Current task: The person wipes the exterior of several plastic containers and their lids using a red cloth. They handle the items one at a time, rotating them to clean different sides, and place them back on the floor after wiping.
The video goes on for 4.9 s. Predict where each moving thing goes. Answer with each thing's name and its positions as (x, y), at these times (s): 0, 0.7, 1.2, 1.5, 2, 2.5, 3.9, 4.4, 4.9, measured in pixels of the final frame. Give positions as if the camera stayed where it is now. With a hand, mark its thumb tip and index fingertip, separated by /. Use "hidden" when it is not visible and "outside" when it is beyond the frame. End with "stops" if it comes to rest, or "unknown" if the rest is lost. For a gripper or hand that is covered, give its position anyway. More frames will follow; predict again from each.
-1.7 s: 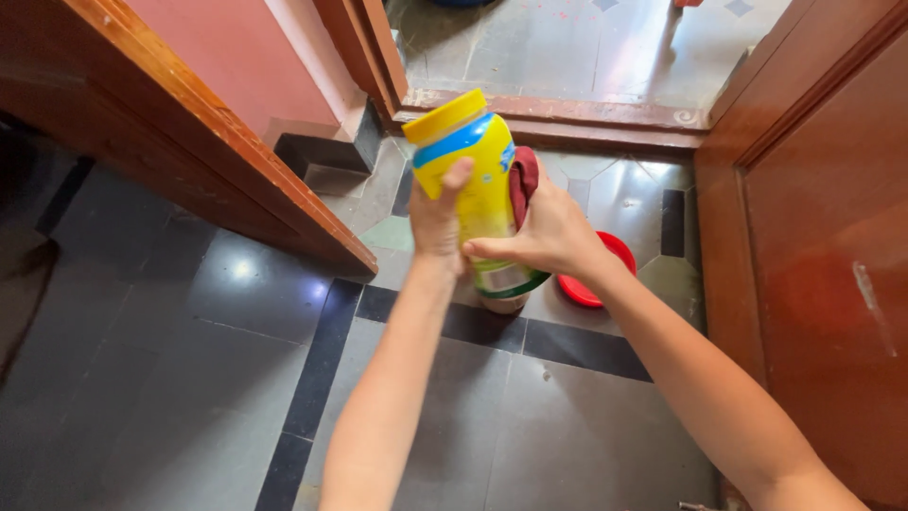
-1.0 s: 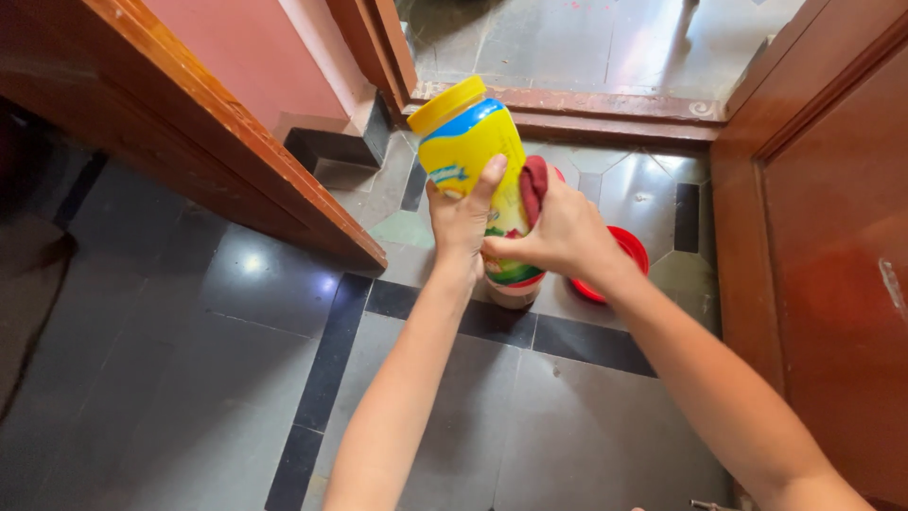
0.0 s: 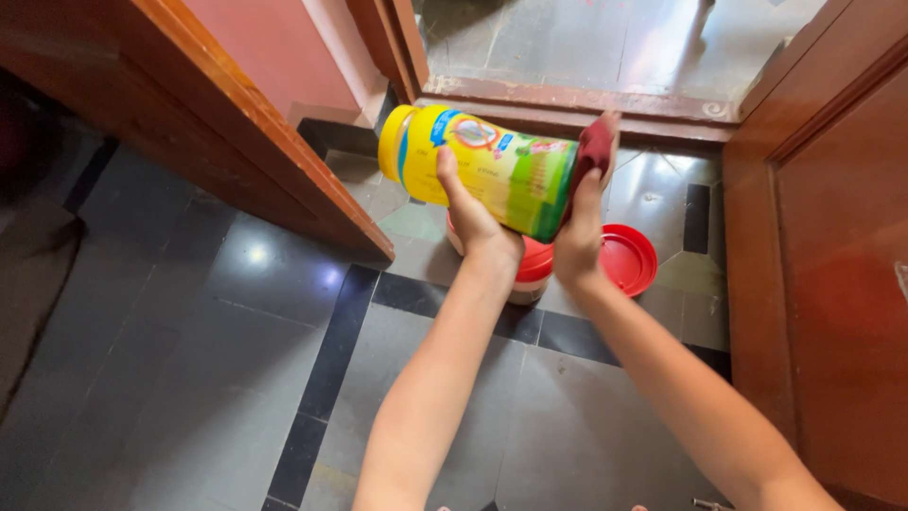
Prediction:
yellow and green plastic jar: (480, 170) (456, 170) (466, 175) (459, 156) (458, 160) (473, 155) (454, 253) (448, 248) (442, 257)
dark red cloth: (590, 159) (550, 196) (573, 171) (541, 198) (550, 188) (536, 254) (426, 257) (434, 236) (432, 221)
left hand: (434, 158)/(468, 138) (405, 162)/(443, 132) (415, 164)/(449, 139) (428, 148)/(437, 140) (466, 150)/(439, 136) (479, 145)/(433, 127) (460, 268)/(441, 233) (450, 258)/(440, 231) (456, 263)/(435, 227)
right hand: (584, 185)/(600, 135) (536, 219)/(557, 165) (561, 214)/(564, 164) (515, 252)/(527, 194) (528, 224)/(529, 184) (548, 187)/(502, 208) (425, 282)/(408, 252) (424, 263)/(411, 231) (429, 248)/(419, 218)

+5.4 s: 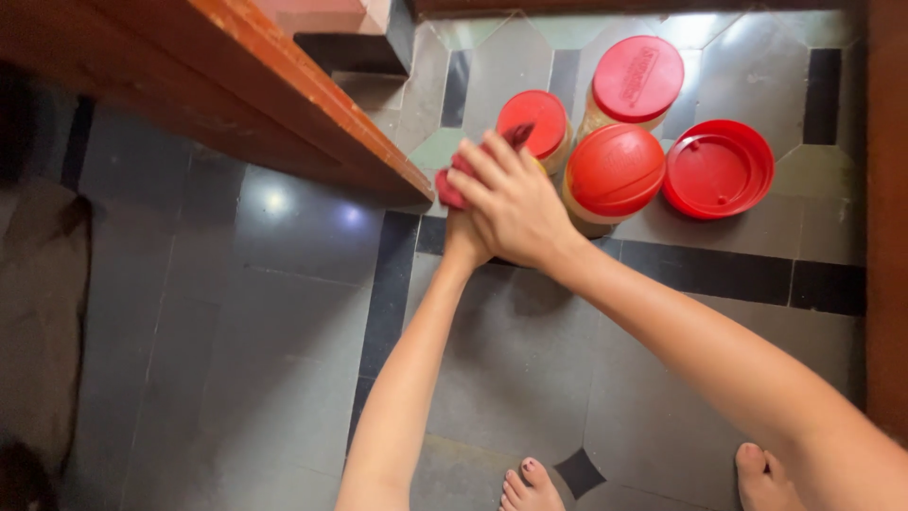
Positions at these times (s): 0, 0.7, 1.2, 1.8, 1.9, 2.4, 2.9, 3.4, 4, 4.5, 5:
dark red cloth: (475, 170) (507, 154) (491, 176) (499, 166) (497, 165) (503, 186) (501, 184) (500, 186) (500, 159) (476, 187) (489, 172)
left hand: (519, 207)/(505, 176) (522, 210)/(495, 168) (524, 199)/(504, 159) (520, 207)/(486, 159) (518, 200)/(487, 158) (506, 191)/(488, 159) (519, 203)/(483, 160) (519, 207)/(484, 162) (533, 215)/(494, 160) (542, 225)/(511, 176) (536, 223)/(497, 178)
right hand: (481, 206)/(463, 173) (495, 201)/(484, 162) (485, 217)/(484, 162) (469, 215)/(482, 155) (468, 222)/(484, 159) (464, 236)/(483, 163) (468, 245)/(483, 171) (479, 235)/(477, 177) (487, 199)/(475, 161) (466, 225)/(448, 198) (467, 209)/(461, 179)

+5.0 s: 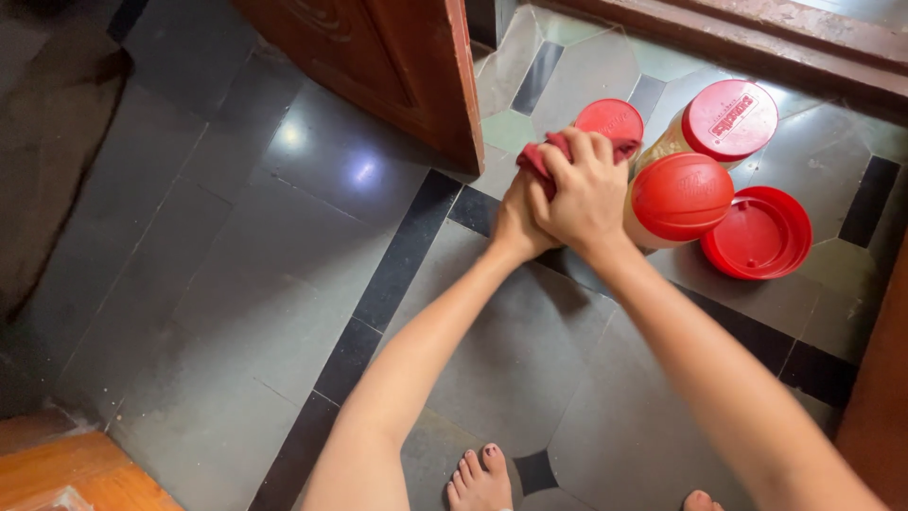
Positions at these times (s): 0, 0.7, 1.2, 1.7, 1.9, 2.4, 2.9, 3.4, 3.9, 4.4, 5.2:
yellow and green plastic jar: hidden (549, 211) (554, 214) (558, 217) (560, 218) (555, 211) hidden hidden hidden hidden (590, 171)
dark red cloth: (562, 155) (542, 180) (546, 174) (559, 166) (550, 193) (544, 181) (559, 166) (554, 165) (554, 170) (572, 176) (596, 136)
left hand: (581, 223)/(555, 169) (568, 237)/(549, 178) (572, 229)/(545, 175) (581, 210)/(548, 164) (574, 244)/(552, 177) (573, 226)/(552, 176) (586, 209)/(553, 167) (585, 211)/(564, 168) (576, 218)/(563, 179) (590, 220)/(579, 179) (597, 201)/(587, 161)
right hand: (528, 185)/(532, 154) (528, 217)/(519, 181) (525, 201)/(526, 165) (538, 189)/(552, 152) (529, 224)/(520, 189) (529, 211)/(526, 171) (541, 187)/(555, 154) (535, 187)/(545, 159) (531, 199)/(541, 169) (558, 206)/(559, 177) (571, 164)/(586, 138)

